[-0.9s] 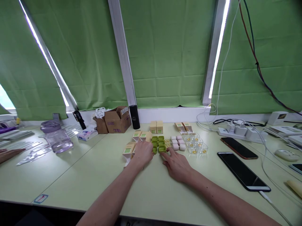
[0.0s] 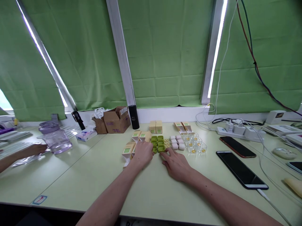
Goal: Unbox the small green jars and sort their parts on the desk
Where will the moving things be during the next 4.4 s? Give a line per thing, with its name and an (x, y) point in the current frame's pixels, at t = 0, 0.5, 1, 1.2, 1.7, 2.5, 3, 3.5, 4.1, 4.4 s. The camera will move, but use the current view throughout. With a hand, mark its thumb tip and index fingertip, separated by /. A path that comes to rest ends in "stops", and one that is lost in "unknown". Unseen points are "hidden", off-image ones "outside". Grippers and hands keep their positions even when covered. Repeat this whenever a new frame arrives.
small tan carton with green label: (159, 127) (159, 127) (159, 127) (159, 127) (159, 127) (160, 127) (161, 129) (167, 133) (172, 156) (172, 156)
left hand: (153, 152)/(150, 153) (153, 152)/(150, 153) (152, 151)/(150, 148) (151, 145)/(150, 145) (151, 131)/(150, 131) (158, 131)/(159, 125) (160, 128)/(162, 124) (166, 136)/(168, 129) (167, 155)/(170, 145) (164, 157)/(169, 145)
right hand: (165, 162)/(161, 154) (165, 162)/(160, 154) (166, 162)/(165, 159) (166, 162)/(165, 159) (166, 162)/(165, 160) (166, 162)/(165, 162) (167, 161)/(165, 160) (184, 134)/(182, 133) (182, 150)/(176, 145) (180, 159)/(172, 146)

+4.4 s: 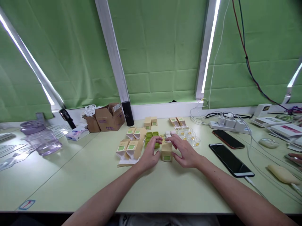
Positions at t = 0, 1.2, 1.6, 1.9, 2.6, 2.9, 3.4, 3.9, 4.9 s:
small tan carton with green label: (167, 151) (169, 151) (169, 150) (165, 145) (165, 145) (166, 146) (166, 146) (166, 145) (163, 144)
left hand: (158, 153)/(163, 141) (164, 155)/(163, 141) (169, 157)/(164, 145) (166, 151)/(162, 142) (163, 150)/(164, 143) (164, 152)/(164, 143) (164, 152)/(165, 142) (165, 152)/(163, 141) (162, 150)/(161, 136)
right hand: (175, 154)/(166, 142) (179, 141)/(175, 133) (175, 142)/(173, 134) (169, 149)/(169, 135) (170, 149)/(166, 138) (170, 150)/(166, 137) (169, 149)/(167, 138) (176, 139)/(174, 132) (173, 143)/(167, 140)

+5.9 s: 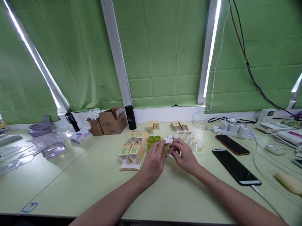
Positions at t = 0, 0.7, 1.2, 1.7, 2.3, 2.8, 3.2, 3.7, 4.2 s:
small tan carton with green label: (164, 149) (164, 149) (164, 148) (162, 145) (160, 144) (161, 144) (157, 141) (153, 138) (155, 139)
green jar lid: (166, 148) (168, 147) (171, 146) (179, 141) (173, 157) (175, 151) (174, 164) (173, 154) (170, 155)
clear jar body: hidden hidden (167, 147) (175, 145) (172, 162) (173, 156) (169, 159) (170, 161) (170, 162)
left hand: (163, 155)/(166, 141) (163, 155)/(166, 141) (163, 154)/(165, 139) (161, 151)/(161, 137) (158, 149)/(161, 136) (158, 148)/(163, 137) (155, 146)/(155, 133) (155, 143)/(150, 131) (155, 140)/(152, 134)
right hand: (171, 151)/(169, 150) (171, 146)/(173, 150) (175, 141)/(176, 144) (179, 138)/(181, 141) (172, 147)/(176, 151) (173, 143)/(177, 146) (176, 158)/(175, 160) (172, 147)/(172, 149) (170, 149)/(167, 151)

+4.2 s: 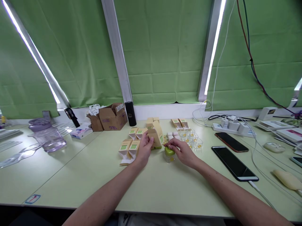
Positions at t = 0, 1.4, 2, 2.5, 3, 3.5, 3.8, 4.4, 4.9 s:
small tan carton with green label: (155, 135) (164, 140) (168, 134) stops
left hand: (154, 136)/(152, 131) (157, 138)/(159, 133) (165, 147)/(163, 135) (165, 146)/(163, 135) (166, 146)/(163, 136) (162, 152)/(163, 137) (162, 149)/(162, 137) (160, 145)/(162, 137) (162, 145)/(162, 137)
right hand: (169, 146)/(167, 147) (168, 144)/(166, 142) (171, 139)/(169, 138) (170, 140)/(168, 138) (169, 143)/(167, 139) (170, 141)/(168, 139) (171, 139)/(168, 140) (173, 137)/(171, 141) (171, 141)/(168, 138)

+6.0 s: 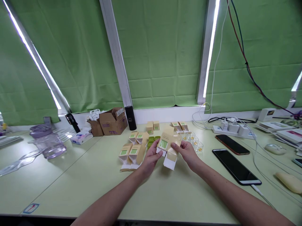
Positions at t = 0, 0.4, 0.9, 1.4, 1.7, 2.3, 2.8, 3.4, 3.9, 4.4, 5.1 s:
small tan carton with green label: (169, 145) (169, 146) (165, 138) (166, 146) (166, 144) (165, 125) (169, 126) stops
green jar lid: (171, 158) (171, 158) (171, 158) (171, 158) (171, 158) (171, 158) (171, 158) (171, 158) (171, 158) (172, 157) (169, 151)
clear jar body: (171, 164) (171, 164) (171, 164) (171, 164) (171, 164) (171, 164) (171, 164) (171, 164) (171, 164) (172, 163) (169, 157)
left hand: (164, 151)/(166, 141) (165, 149)/(165, 142) (159, 143)/(156, 145) (155, 149)/(159, 153) (154, 146)/(158, 148) (162, 124)/(160, 127) (169, 126)/(166, 126) (171, 127)/(168, 126) (172, 130)/(171, 126) (172, 155)/(172, 149) (168, 153)/(166, 148)
right hand: (172, 144)/(170, 145) (173, 144)/(170, 143) (177, 141)/(173, 147) (172, 148)/(172, 148) (172, 150)/(173, 150) (172, 148)/(173, 150) (173, 148)/(173, 149) (172, 148)/(173, 150) (174, 148)/(174, 150) (175, 150)/(174, 150) (173, 148)/(172, 148)

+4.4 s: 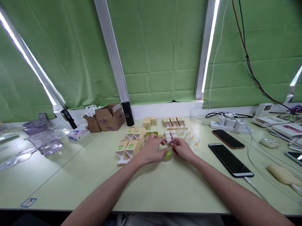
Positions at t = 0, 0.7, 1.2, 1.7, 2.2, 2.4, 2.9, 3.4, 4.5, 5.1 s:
green jar lid: (168, 153) (164, 146) (163, 140) (166, 137) (166, 136) (164, 137) (162, 139) (162, 142) (156, 138) (154, 137)
clear jar body: (168, 158) (165, 153) (165, 144) (168, 141) (169, 140) (168, 140) (168, 141) (167, 143) (169, 142) (197, 141)
left hand: (168, 150)/(169, 145) (164, 148)/(162, 143) (159, 138)/(160, 139) (160, 140)/(162, 136) (159, 138)/(160, 136) (160, 139)/(160, 136) (159, 140)/(159, 137) (159, 141)/(159, 141) (154, 136)/(152, 138) (153, 134)/(150, 137)
right hand: (171, 145)/(170, 145) (170, 144)/(169, 143) (168, 142)/(166, 142) (172, 139)/(166, 140) (172, 138)/(170, 135) (169, 141)/(172, 133) (167, 146)/(170, 134) (165, 150)/(165, 137) (169, 147)/(168, 140) (202, 143)/(201, 145)

